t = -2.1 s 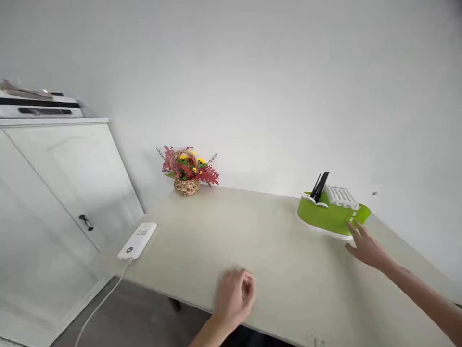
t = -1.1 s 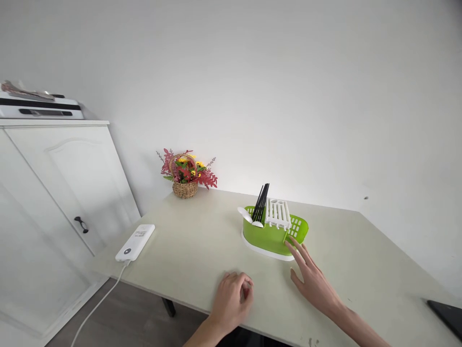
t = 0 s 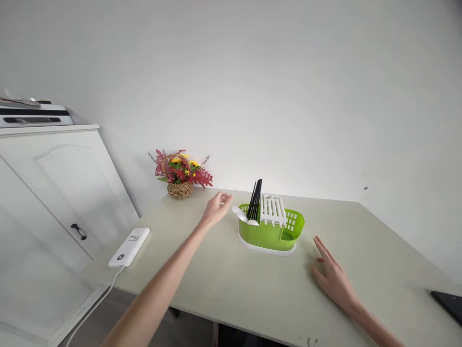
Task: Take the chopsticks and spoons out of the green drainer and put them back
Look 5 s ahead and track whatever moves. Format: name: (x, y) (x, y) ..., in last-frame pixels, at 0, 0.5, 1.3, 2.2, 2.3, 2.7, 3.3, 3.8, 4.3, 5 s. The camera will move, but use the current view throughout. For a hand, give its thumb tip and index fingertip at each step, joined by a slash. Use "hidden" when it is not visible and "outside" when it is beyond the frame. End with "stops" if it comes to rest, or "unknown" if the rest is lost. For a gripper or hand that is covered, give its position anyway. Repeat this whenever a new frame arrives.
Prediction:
bunch of white spoons: (243, 216) (243, 216) (243, 216) (243, 216) (243, 216) (249, 221) (249, 200) (207, 221) (197, 240) (201, 238)
pair of black chopsticks: (254, 200) (258, 199) (199, 215) (194, 214) (193, 223) stops
left hand: (234, 196)/(230, 198) (271, 190)/(256, 196) (196, 179)/(197, 180) (199, 215)/(198, 211) (210, 211)/(211, 206) (259, 231)/(256, 219) (253, 189)/(249, 192) (214, 206)/(205, 213) (213, 226)/(200, 229) (212, 215)/(209, 218)
right hand: (315, 263)/(314, 238) (314, 262)/(308, 241) (312, 264)/(307, 247) (311, 266)/(306, 251) (311, 267)/(305, 250) (310, 265)/(305, 250) (310, 263)/(304, 249) (310, 264)/(304, 251) stops

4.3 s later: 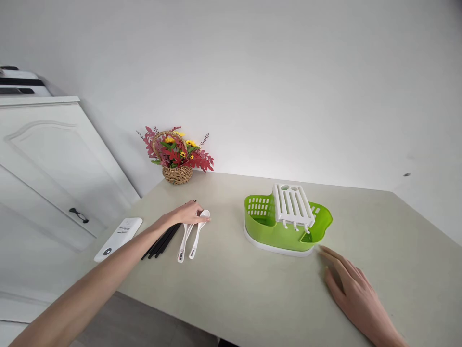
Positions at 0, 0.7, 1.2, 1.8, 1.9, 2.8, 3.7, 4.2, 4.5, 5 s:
green plastic drainer: (286, 225) (286, 225) (286, 225) (248, 195) (235, 190) (207, 190) (202, 189) stops
pair of black chopsticks: (160, 242) (160, 242) (160, 242) (160, 242) (160, 242) (160, 242) (160, 242) (156, 249) (167, 234) (162, 220)
left hand: (210, 219)/(196, 221) (209, 206)/(206, 208) (319, 211)/(310, 191) (258, 184)/(261, 172) (242, 178)/(245, 167) (202, 177)/(207, 167) (178, 254)/(185, 258) (164, 253)/(153, 240) (169, 240)/(164, 232) (161, 237)/(161, 230)
right hand: (327, 272)/(318, 253) (327, 273)/(319, 255) (328, 272)/(319, 255) (326, 273)/(319, 257) (326, 273)/(319, 256) (325, 275)/(319, 258) (328, 277)/(321, 260) (328, 310)/(326, 276) unknown

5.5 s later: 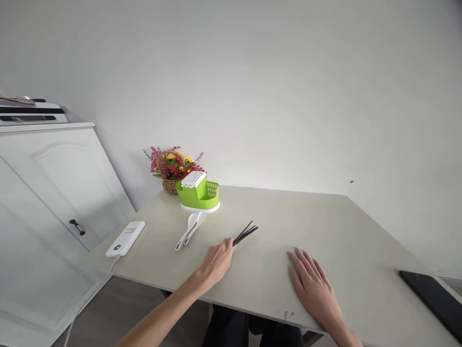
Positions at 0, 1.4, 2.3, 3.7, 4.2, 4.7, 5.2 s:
green plastic drainer: (198, 194) (198, 194) (198, 194) (205, 194) (258, 201) (274, 206) (274, 206)
bunch of white spoons: (191, 229) (201, 222) (284, 245) (276, 261) stops
pair of black chopsticks: (242, 235) (235, 245) stops
left hand: (233, 247)/(233, 251) (201, 231)/(197, 233) (279, 259)/(275, 259) (199, 183)/(198, 177) (266, 195)/(262, 184) (263, 206)/(262, 193) (233, 251)/(228, 252)

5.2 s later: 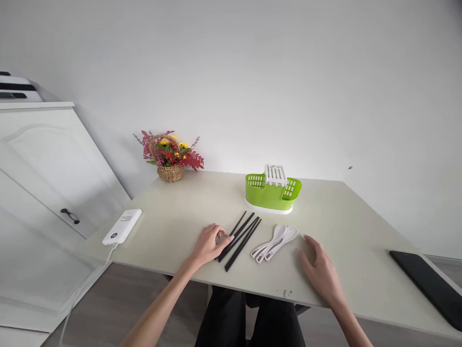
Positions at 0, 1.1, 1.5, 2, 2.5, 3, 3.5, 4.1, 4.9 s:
pair of black chopsticks: (233, 233) (228, 229) (226, 227) (219, 224) (218, 217) (208, 212) (208, 215) (216, 208) (257, 171)
left hand: (232, 237)/(226, 239) (218, 238)/(215, 243) (221, 238)/(211, 243) (214, 232)/(209, 240) (217, 226)/(219, 238) (210, 229)/(214, 224) (210, 230)/(214, 230) (210, 231)/(213, 234) (205, 222)/(206, 227)
right hand: (303, 251)/(306, 238) (302, 252)/(304, 239) (301, 252)/(303, 240) (302, 254)/(305, 242) (214, 213)/(218, 204) (200, 207)/(207, 213) (199, 209)/(206, 215) (217, 184)/(222, 194) (257, 152)/(260, 162)

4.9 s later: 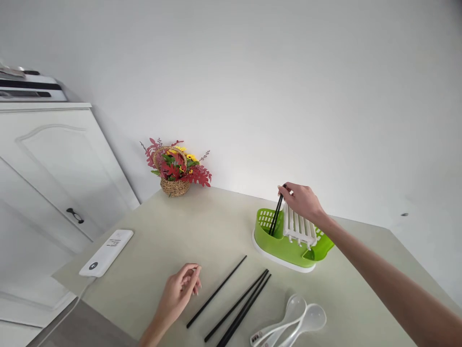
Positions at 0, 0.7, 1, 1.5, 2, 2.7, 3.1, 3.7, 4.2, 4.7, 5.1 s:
pair of black chopsticks: (276, 212) (285, 219) stops
pair of black chopsticks: (226, 299) (226, 299) (226, 299) (241, 294) (233, 284) (245, 297) (241, 287) (233, 283) (239, 290) (240, 297) (298, 214)
left hand: (200, 273)/(202, 276) (201, 272)/(202, 276) (207, 287)/(209, 286) (229, 310)/(223, 312) (205, 309)/(210, 305) (238, 319)/(234, 324) (234, 308)/(237, 312) (229, 308)/(237, 313) (235, 313)/(237, 326) (233, 315)/(240, 318) (231, 305)/(233, 319)
right hand: (279, 187)/(282, 198) (287, 219)/(292, 204) (296, 226)/(303, 207) outside/(378, 346) outside (243, 312)/(241, 290) (237, 284)/(239, 299) (226, 277)/(230, 295) (235, 285)/(239, 302) (253, 290)/(247, 299) (330, 185)/(324, 196)

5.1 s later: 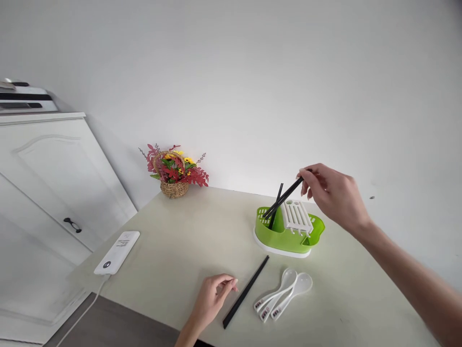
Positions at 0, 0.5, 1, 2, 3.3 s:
pair of black chopsticks: (284, 198) (275, 208) (275, 206) (257, 212) (257, 212)
pair of black chopsticks: (246, 291) (246, 291) (246, 291) (246, 290) (235, 251)
right hand: (302, 172)/(300, 182) (271, 186)/(272, 194) (276, 191)/(275, 188) (271, 277)/(260, 269) (227, 271)/(235, 282)

